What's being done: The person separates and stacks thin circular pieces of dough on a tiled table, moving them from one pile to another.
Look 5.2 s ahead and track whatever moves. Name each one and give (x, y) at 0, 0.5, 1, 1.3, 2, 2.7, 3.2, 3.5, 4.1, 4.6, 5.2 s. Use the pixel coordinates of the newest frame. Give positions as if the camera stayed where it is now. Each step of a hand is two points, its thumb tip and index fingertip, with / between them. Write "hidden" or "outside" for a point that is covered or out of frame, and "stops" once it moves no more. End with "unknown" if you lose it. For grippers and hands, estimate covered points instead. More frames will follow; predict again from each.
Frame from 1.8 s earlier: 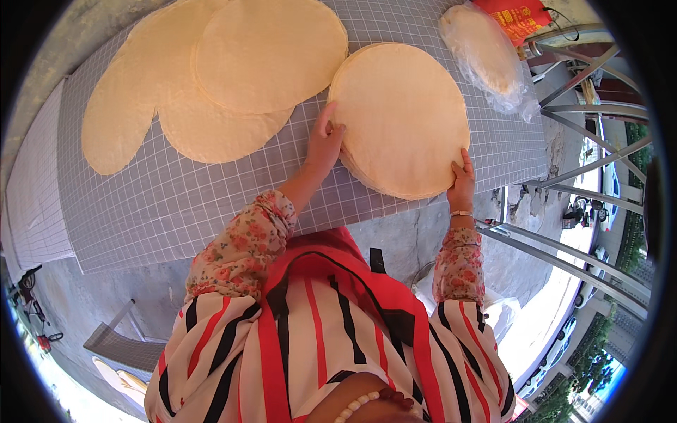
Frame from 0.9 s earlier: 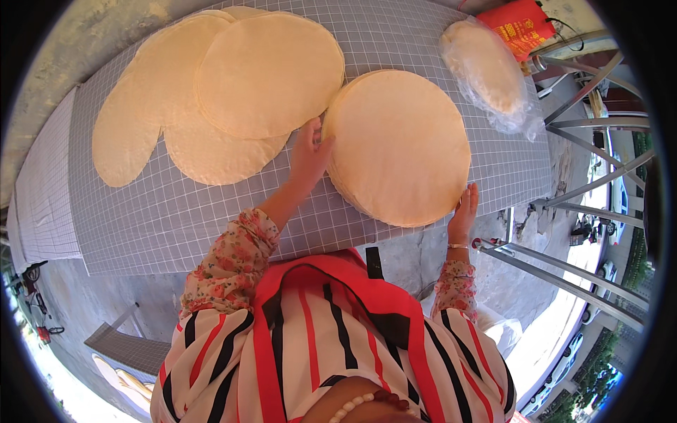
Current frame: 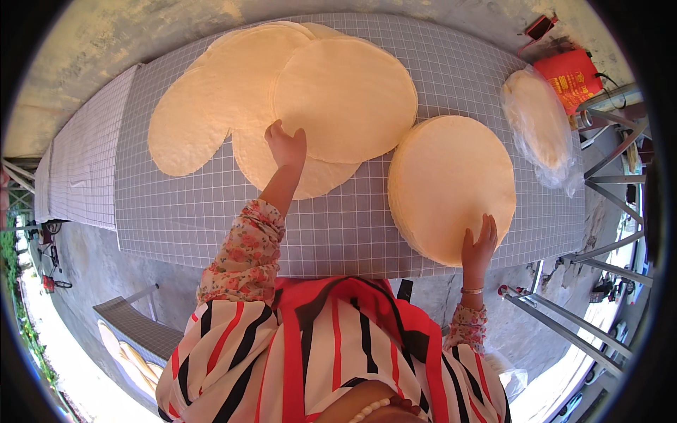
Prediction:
bundle of thin round dough sheets: (345, 99) (355, 102) (357, 96) (388, 62) (268, 74) (271, 27) (284, 63) (249, 15) (192, 116) (184, 43) (214, 70)
thin round dough sheet: hidden hidden hidden hidden hidden hidden hidden (200, 69) (200, 69) (194, 102) (207, 105)
left hand: (303, 128)/(288, 119) (298, 120)/(293, 120) (303, 116)/(305, 117) (233, 118)/(231, 117) (233, 103)/(237, 105) (231, 109)/(230, 109) (236, 110)/(244, 109) (180, 164)/(175, 163) (170, 156)/(175, 154) (189, 134)/(196, 131) (206, 127)/(211, 118)
right hand: (469, 229)/(482, 214) (323, 167)/(328, 142) (315, 129)/(318, 119) (375, 35)/(379, 33) (237, 116)/(232, 104) (250, 51)/(242, 47) (263, 93)/(266, 86) (214, 15)/(216, 10) (184, 162)/(182, 152) (152, 36)/(148, 30) (215, 72)/(211, 69)

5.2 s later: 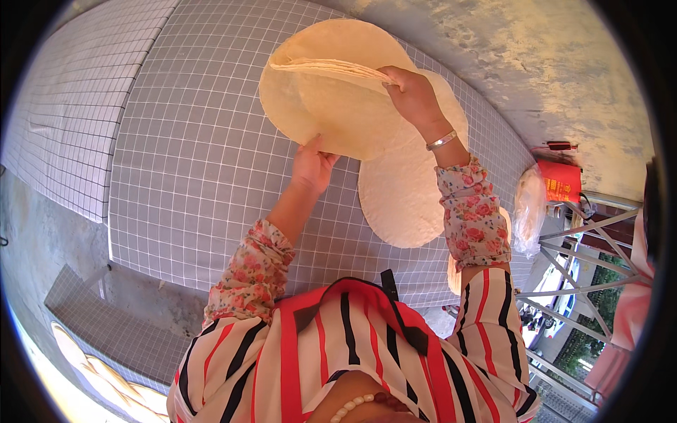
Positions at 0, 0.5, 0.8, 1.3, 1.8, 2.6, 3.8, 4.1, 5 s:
bundle of thin round dough sheets: (341, 61) (342, 80) (346, 75) (346, 72) (382, 48) (444, 65) (514, 118) (427, 136) (379, 193)
thin round dough sheet: (333, 108) (342, 128) (354, 119) (360, 119) (360, 106) hidden hidden hidden hidden
thin round dough sheet: (446, 104) (446, 104) (446, 104) (446, 104) (446, 104) (446, 104) (434, 142) hidden hidden
left hand: (321, 135)/(326, 124) (322, 136)/(320, 128) (344, 117)/(340, 114) (339, 115)/(340, 110) (338, 120)/(343, 115) (366, 171)/(354, 157) (385, 146)/(384, 146) (391, 154)/(393, 153) (280, 192)/(310, 180)
right hand: (386, 90)/(377, 78) (359, 129)/(359, 118) (372, 115)/(367, 106) (383, 93)/(378, 84) (420, 95)/(410, 78) (498, 133)/(496, 111) (501, 150)/(505, 139) (412, 175)/(415, 166) (414, 231)/(408, 224)

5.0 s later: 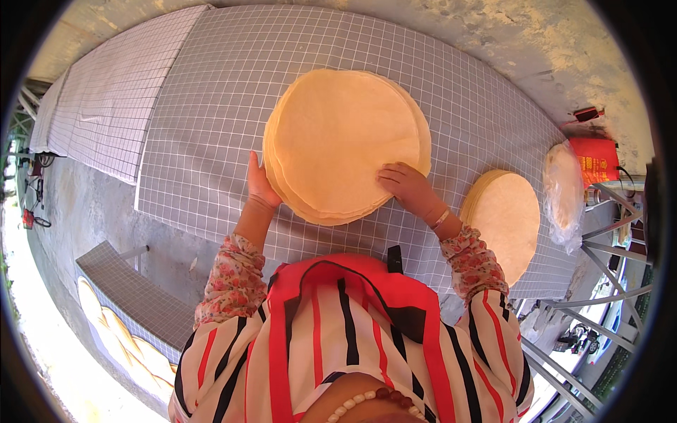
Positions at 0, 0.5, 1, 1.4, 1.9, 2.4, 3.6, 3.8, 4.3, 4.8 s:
bundle of thin round dough sheets: (347, 145) (341, 148) (330, 146) stops
left hand: (258, 150)/(287, 142) (262, 162)/(271, 161) (276, 171)/(282, 164) (283, 177)/(291, 158) (283, 179)/(294, 157) (289, 177)/(294, 160) (289, 173)/(287, 175) (289, 172)/(287, 177) (285, 171)/(288, 176) (283, 168)/(286, 174)
right hand: (392, 185)/(381, 175) (381, 209)/(375, 187) (289, 186)/(290, 166) (287, 181)/(293, 163) (299, 177)/(301, 168) (294, 178)/(300, 170) (292, 180)/(293, 173) (296, 185)/(296, 180) (286, 177)/(290, 171) (293, 183)/(293, 178)

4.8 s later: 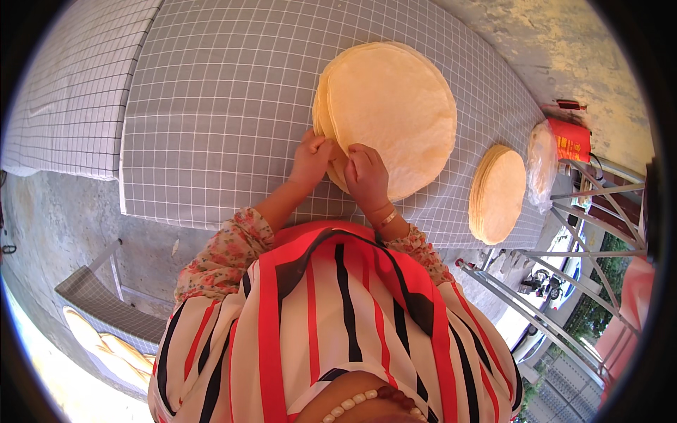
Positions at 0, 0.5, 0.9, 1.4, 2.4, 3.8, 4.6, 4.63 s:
bundle of thin round dough sheets: (386, 119) (385, 120) (398, 118) (387, 120) (388, 120) (487, 114) (563, 158) (568, 162)
left hand: (330, 140)/(329, 145) (333, 151)/(336, 148) (329, 149)/(326, 131) (330, 144)/(310, 113) (339, 143)/(340, 130) (336, 145)/(338, 142) (329, 148)/(331, 144) (330, 148)/(331, 144)
right hand: (351, 159)/(352, 154) (340, 156)/(346, 148) (465, 119)/(463, 112) (354, 148)/(356, 145) (343, 154)/(353, 152) (540, 120)/(535, 113) (612, 161)/(608, 156) (615, 160)/(612, 155)

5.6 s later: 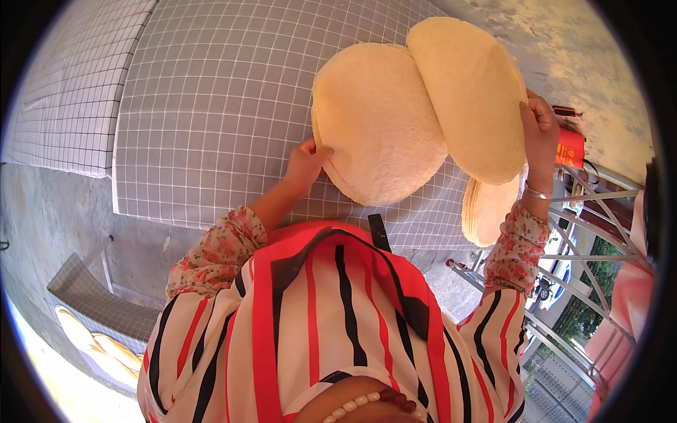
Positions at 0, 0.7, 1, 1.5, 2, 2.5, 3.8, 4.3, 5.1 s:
bundle of thin round dough sheets: (471, 97) (378, 105) (428, 71) (380, 116) (380, 124) (380, 127) (379, 120) (433, 103) (385, 122)
small stack of round dough sheets: (378, 124) (361, 161) (373, 126) (343, 175) hidden hidden hidden (367, 125) (346, 145)
left hand: (330, 150)/(331, 147) (312, 142)/(304, 132) (311, 133)/(306, 133) (310, 138)/(307, 142) (309, 139)/(309, 144) (311, 140)/(309, 141) (331, 148)/(335, 151) (311, 154)/(307, 153) (324, 150)/(320, 150)
right hand: (517, 104)/(514, 105) (375, 143)/(375, 139) (467, 131)/(467, 128) (373, 177)/(372, 173) (379, 202)/(380, 198) (366, 203)/(366, 194) (349, 168)/(347, 153) (468, 129)/(465, 109) (382, 150)/(384, 135)

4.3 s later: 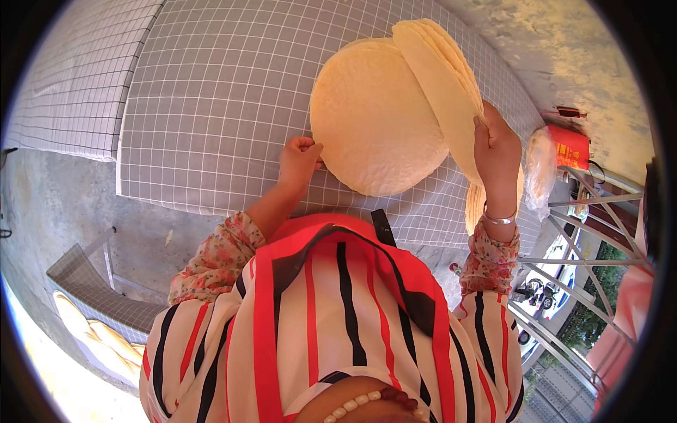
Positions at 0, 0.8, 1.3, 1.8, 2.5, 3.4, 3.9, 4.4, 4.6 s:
bundle of thin round dough sheets: (444, 93) (395, 114) (393, 111) (392, 112) (393, 111) (458, 68) (508, 80) (426, 99) (410, 101)
small stack of round dough sheets: (378, 117) (356, 136) (348, 152) (341, 126) (342, 153) (381, 113) (390, 113) (366, 129) (353, 133)
left hand: (320, 144)/(315, 143) (333, 140)/(329, 141) (330, 137)/(330, 142) (349, 140)/(347, 142) (328, 128)/(327, 131) (331, 134)/(319, 126) (342, 138)/(340, 130) (348, 140)/(350, 127) (350, 135)/(351, 124)
right hand: (479, 120)/(476, 100) (392, 142)/(394, 126) (372, 144)/(365, 131) (369, 149)/(374, 133) (361, 150)/(357, 135) (454, 118)/(449, 99) (576, 97)/(577, 86) (407, 131)/(403, 121) (383, 136)/(380, 129)

